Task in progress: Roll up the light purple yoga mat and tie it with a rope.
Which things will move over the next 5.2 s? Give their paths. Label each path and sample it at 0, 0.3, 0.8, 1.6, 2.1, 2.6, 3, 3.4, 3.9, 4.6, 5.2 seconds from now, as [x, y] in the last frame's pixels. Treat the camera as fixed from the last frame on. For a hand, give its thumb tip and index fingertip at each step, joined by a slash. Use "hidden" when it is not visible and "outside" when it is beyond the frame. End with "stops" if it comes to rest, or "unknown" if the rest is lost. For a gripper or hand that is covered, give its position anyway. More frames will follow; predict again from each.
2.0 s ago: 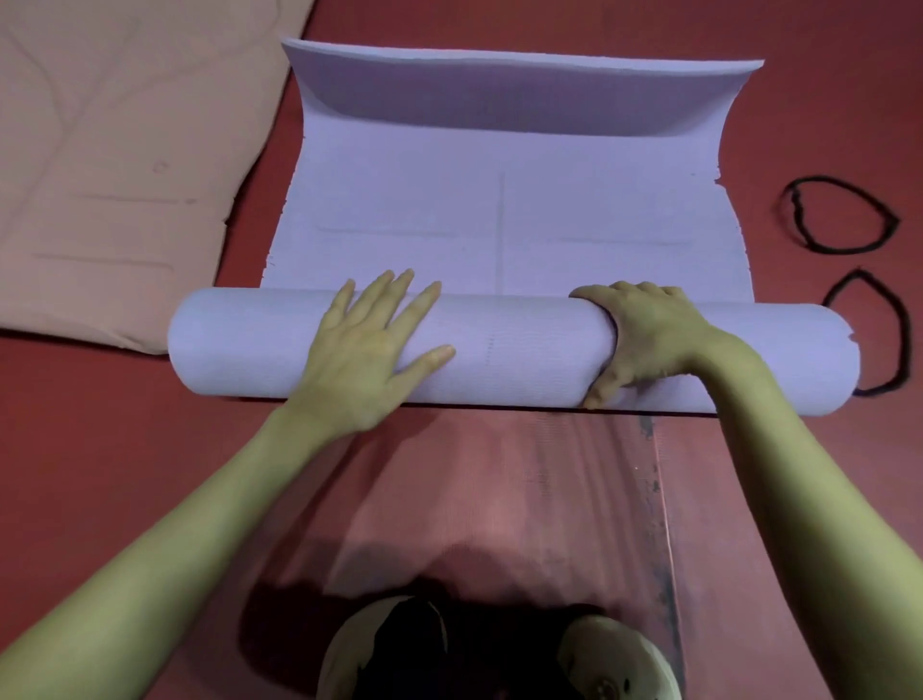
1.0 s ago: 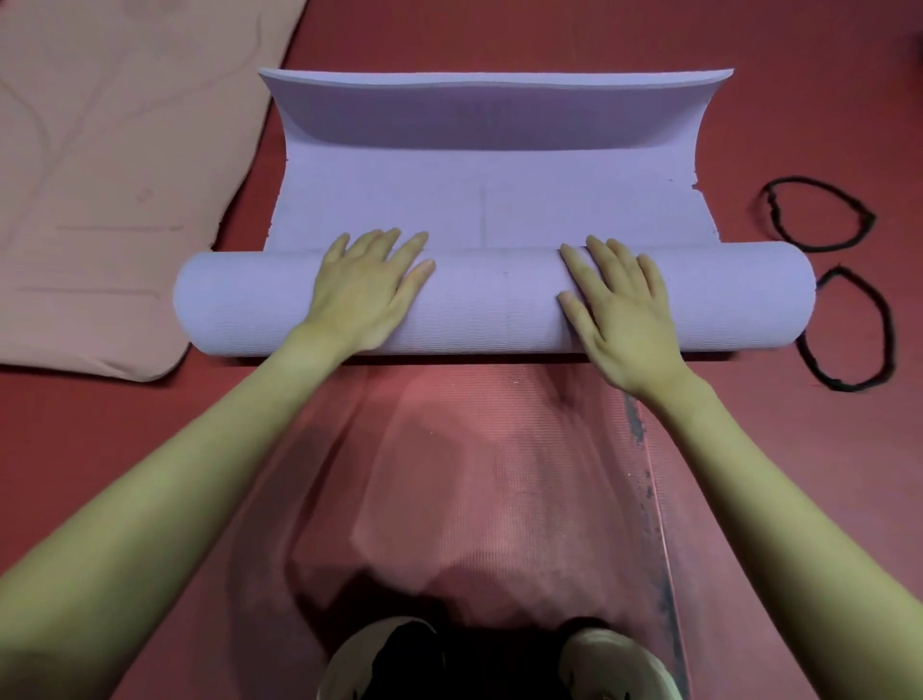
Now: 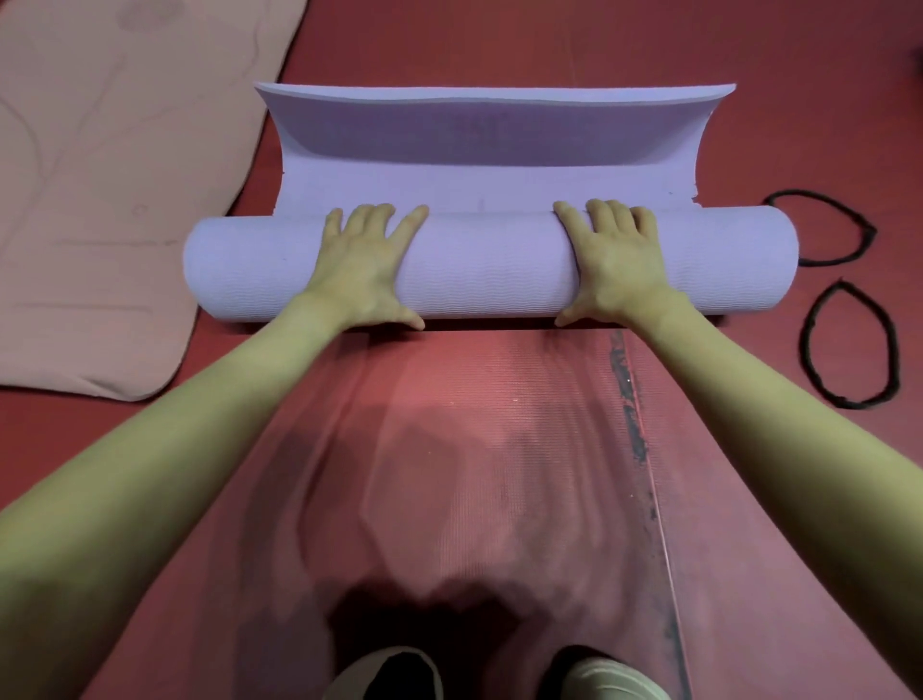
light purple yoga mat: [492, 248] [493, 285] [504, 380] [506, 340] [505, 311] [503, 286] [509, 323] [514, 417] [510, 367] [492, 328] [504, 313]
black rope loop: [849, 345] [849, 345] [849, 345] [849, 345] [849, 345] [849, 345] [849, 345] [849, 345] [849, 345] [849, 345] [885, 342]
left hand: [423, 329]/[419, 207] [419, 365]/[418, 249] [436, 459]/[420, 337] [437, 370]/[424, 307] [439, 350]/[427, 280] [427, 362]/[423, 237] [419, 393]/[427, 271] [414, 495]/[426, 363] [462, 366]/[443, 299] [594, 407]/[592, 259] [588, 384]/[578, 256]
right hand: [562, 331]/[566, 213] [567, 367]/[567, 256] [583, 469]/[564, 343] [555, 315]/[563, 286] [562, 305]/[564, 258] [555, 385]/[568, 251] [568, 389]/[574, 281] [575, 505]/[574, 363] [594, 388]/[629, 319] [853, 418]/[877, 374] [844, 375]/[847, 376]

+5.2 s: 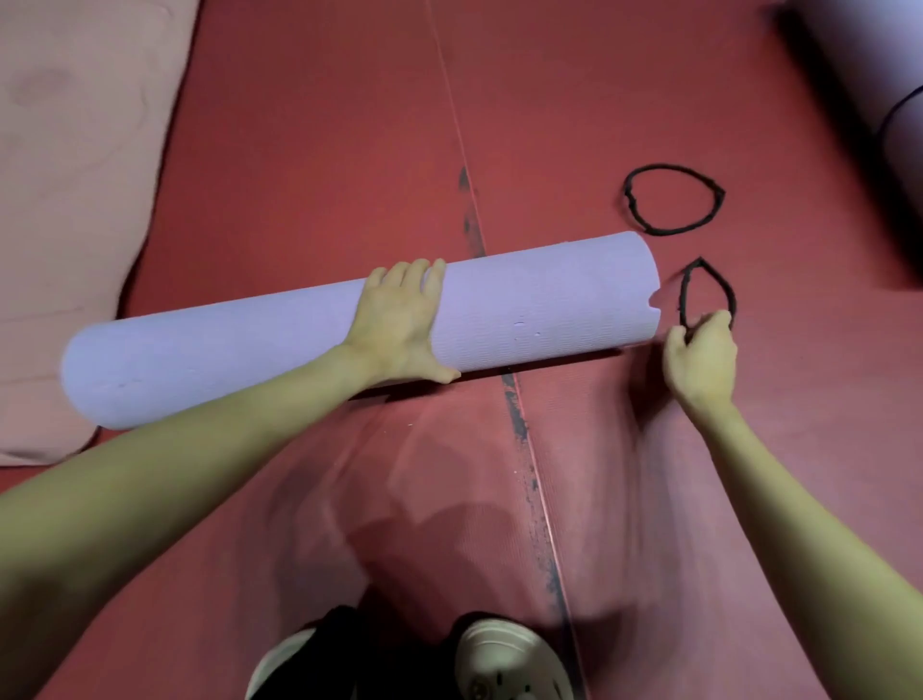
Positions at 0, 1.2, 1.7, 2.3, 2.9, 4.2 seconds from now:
light purple yoga mat: [368, 329] outside hidden hidden outside hidden
black rope loop: [707, 299] hidden hidden hidden outside hidden
left hand: [454, 379]/[430, 265] outside unknown

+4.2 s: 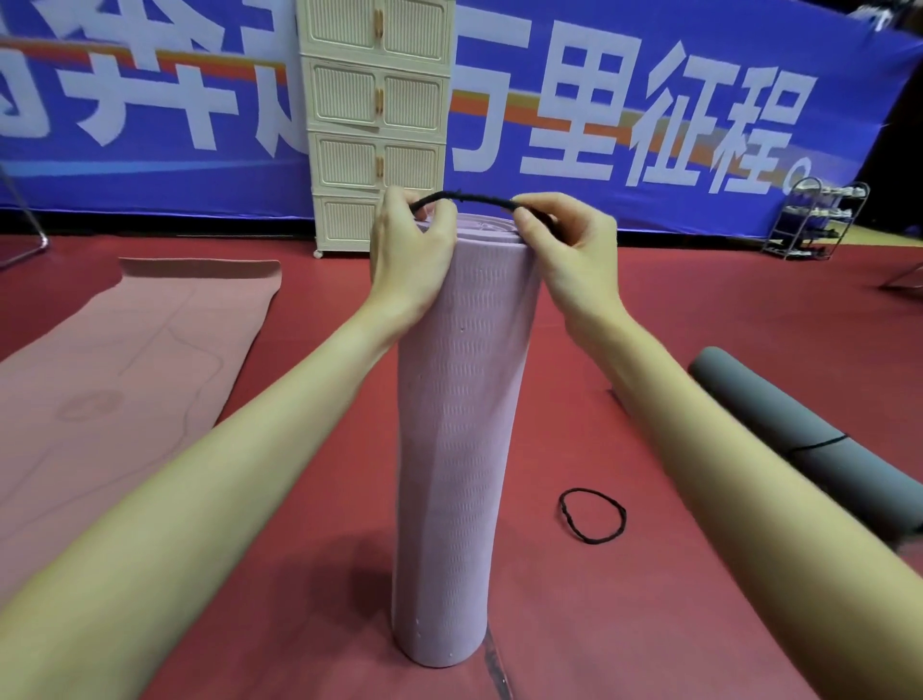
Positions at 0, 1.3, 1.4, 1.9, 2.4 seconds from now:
black rope loop: [483, 201] [481, 281] [480, 280] [480, 290] [452, 361]
left hand: [438, 202]/[433, 209] [412, 263]/[398, 268] [408, 246]/[402, 273] [408, 241]/[402, 266] [389, 341]/[387, 370]
right hand: [521, 216]/[510, 210] [543, 304]/[539, 293] [553, 286]/[552, 293] [542, 284]/[563, 291] [518, 364]/[538, 372]

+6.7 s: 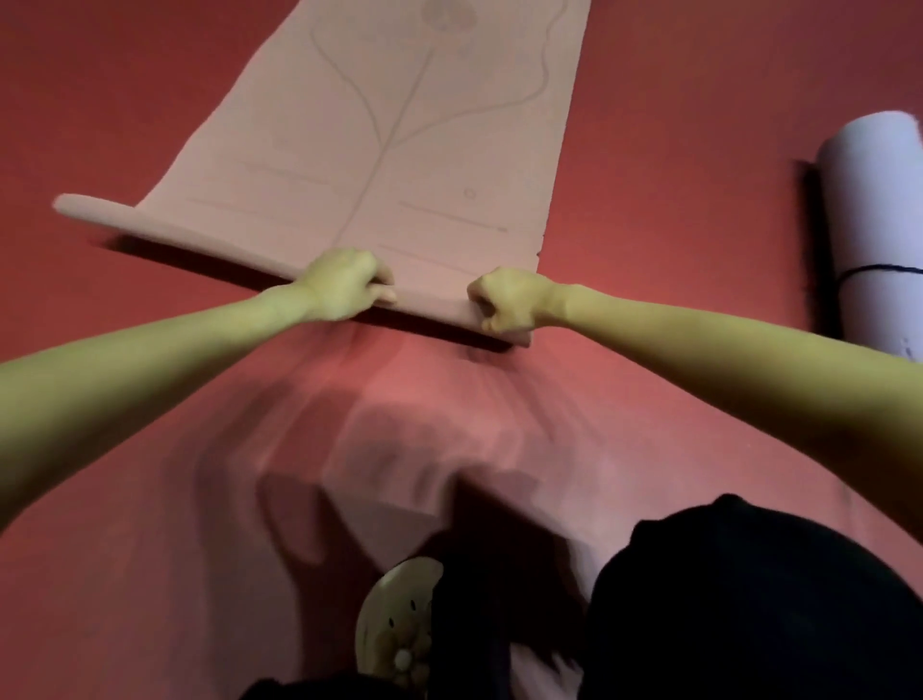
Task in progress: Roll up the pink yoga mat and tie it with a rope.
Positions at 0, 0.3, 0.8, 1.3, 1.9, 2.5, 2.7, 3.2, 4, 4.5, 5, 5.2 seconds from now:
pink yoga mat: [382, 173] [432, 189] [449, 224] [445, 238] [439, 253] [445, 268] [444, 265] [447, 273] [446, 274] [450, 272] [450, 259] [450, 254]
left hand: [394, 291]/[389, 290] [513, 320]/[505, 317] [436, 320]/[431, 296] [352, 322]/[338, 305] [351, 350]/[343, 340] [372, 357]/[366, 348] [376, 355]/[357, 339] [375, 343]/[360, 349] [368, 341]/[370, 328] [373, 340]/[367, 331] [382, 334]/[364, 326] [383, 313]/[366, 316]
right hand: [502, 328]/[499, 312] [578, 363]/[579, 351] [505, 344]/[509, 315] [510, 341]/[516, 324] [518, 386]/[513, 374] [516, 379]/[527, 385] [517, 375]/[524, 364] [512, 384]/[525, 367] [535, 373]/[523, 352] [506, 369]/[523, 352] [513, 347]/[526, 350] [515, 333]/[527, 341]

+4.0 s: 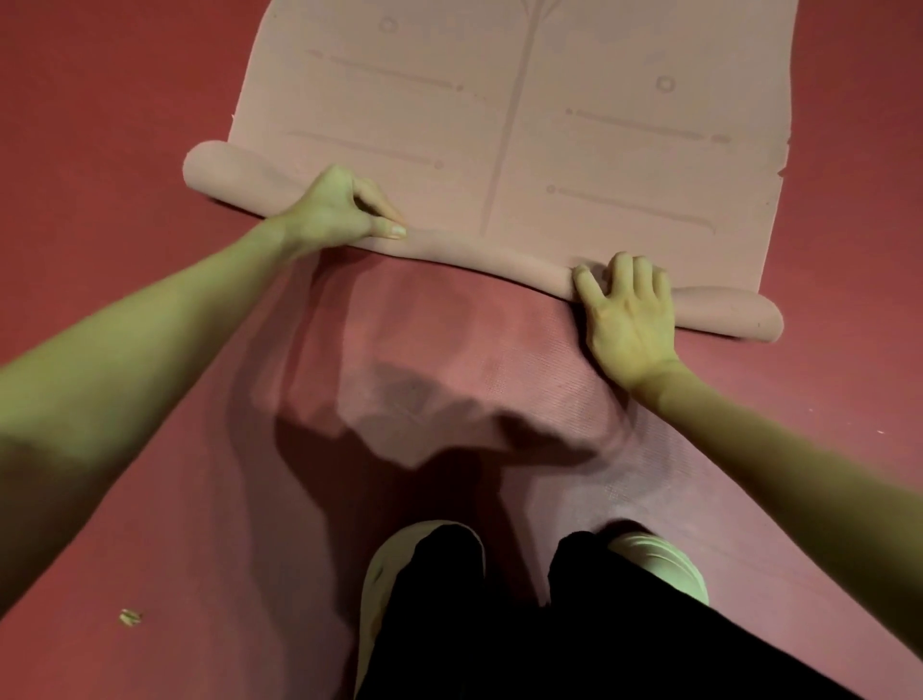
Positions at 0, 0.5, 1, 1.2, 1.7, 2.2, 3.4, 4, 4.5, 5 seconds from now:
pink yoga mat: [505, 152] [510, 148] [512, 127] [514, 120] [534, 179] [542, 167] [552, 121] [555, 100] [556, 92] [560, 72]
left hand: [395, 238]/[399, 220] [401, 238]/[394, 224] [411, 231]/[390, 218] [413, 201]/[394, 204] [437, 275]/[428, 274] [442, 274]/[430, 259] [458, 251]/[431, 225] [460, 221]/[451, 198] [463, 201]/[446, 172] [469, 192]/[447, 167]
right hand: [605, 302]/[593, 272] [568, 293]/[594, 272] [581, 264]/[598, 269] [588, 245]/[602, 257] [616, 309]/[631, 310] [596, 317]/[638, 309] [581, 255]/[613, 251] [577, 253]/[609, 239] [583, 218]/[602, 211] [560, 241]/[604, 200]

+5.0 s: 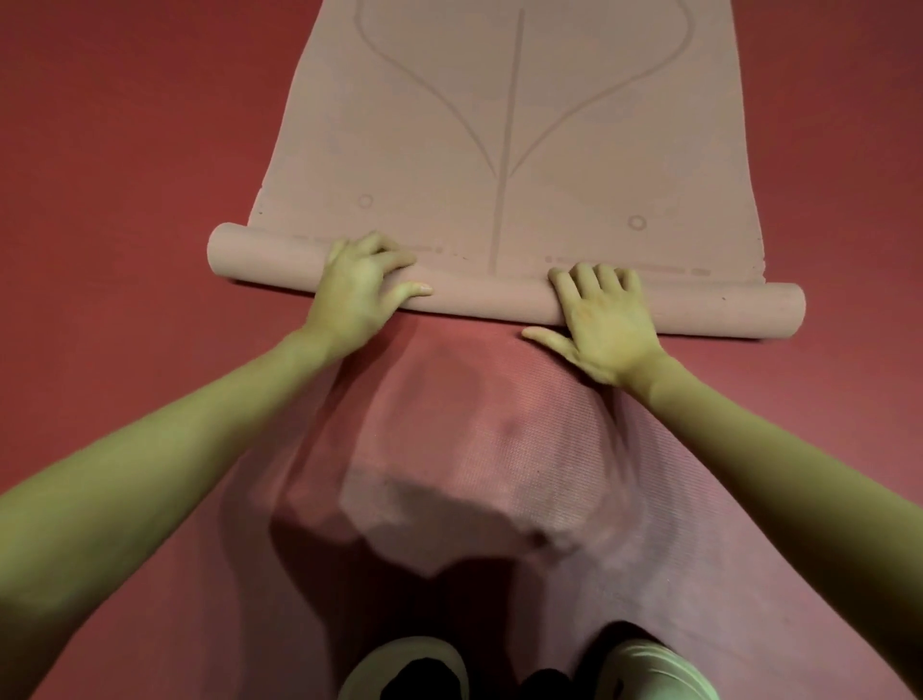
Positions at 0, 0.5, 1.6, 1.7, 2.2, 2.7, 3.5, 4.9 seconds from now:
pink yoga mat: [505, 176] [507, 213] [510, 256] [510, 250] [511, 226] [508, 214] [508, 192] [511, 261]
left hand: [429, 285]/[410, 263] [411, 333]/[397, 294] [429, 398]/[429, 358] [432, 390]/[431, 352] [444, 395]/[422, 336] [449, 347]/[429, 311] [449, 301]/[426, 272] [443, 438]/[415, 374]
right hand: [523, 324]/[564, 281] [542, 349]/[573, 323] [547, 391]/[583, 376] [550, 378]/[591, 368] [547, 338]/[563, 340] [533, 364]/[564, 325] [538, 332]/[560, 283] [553, 429]/[551, 373]

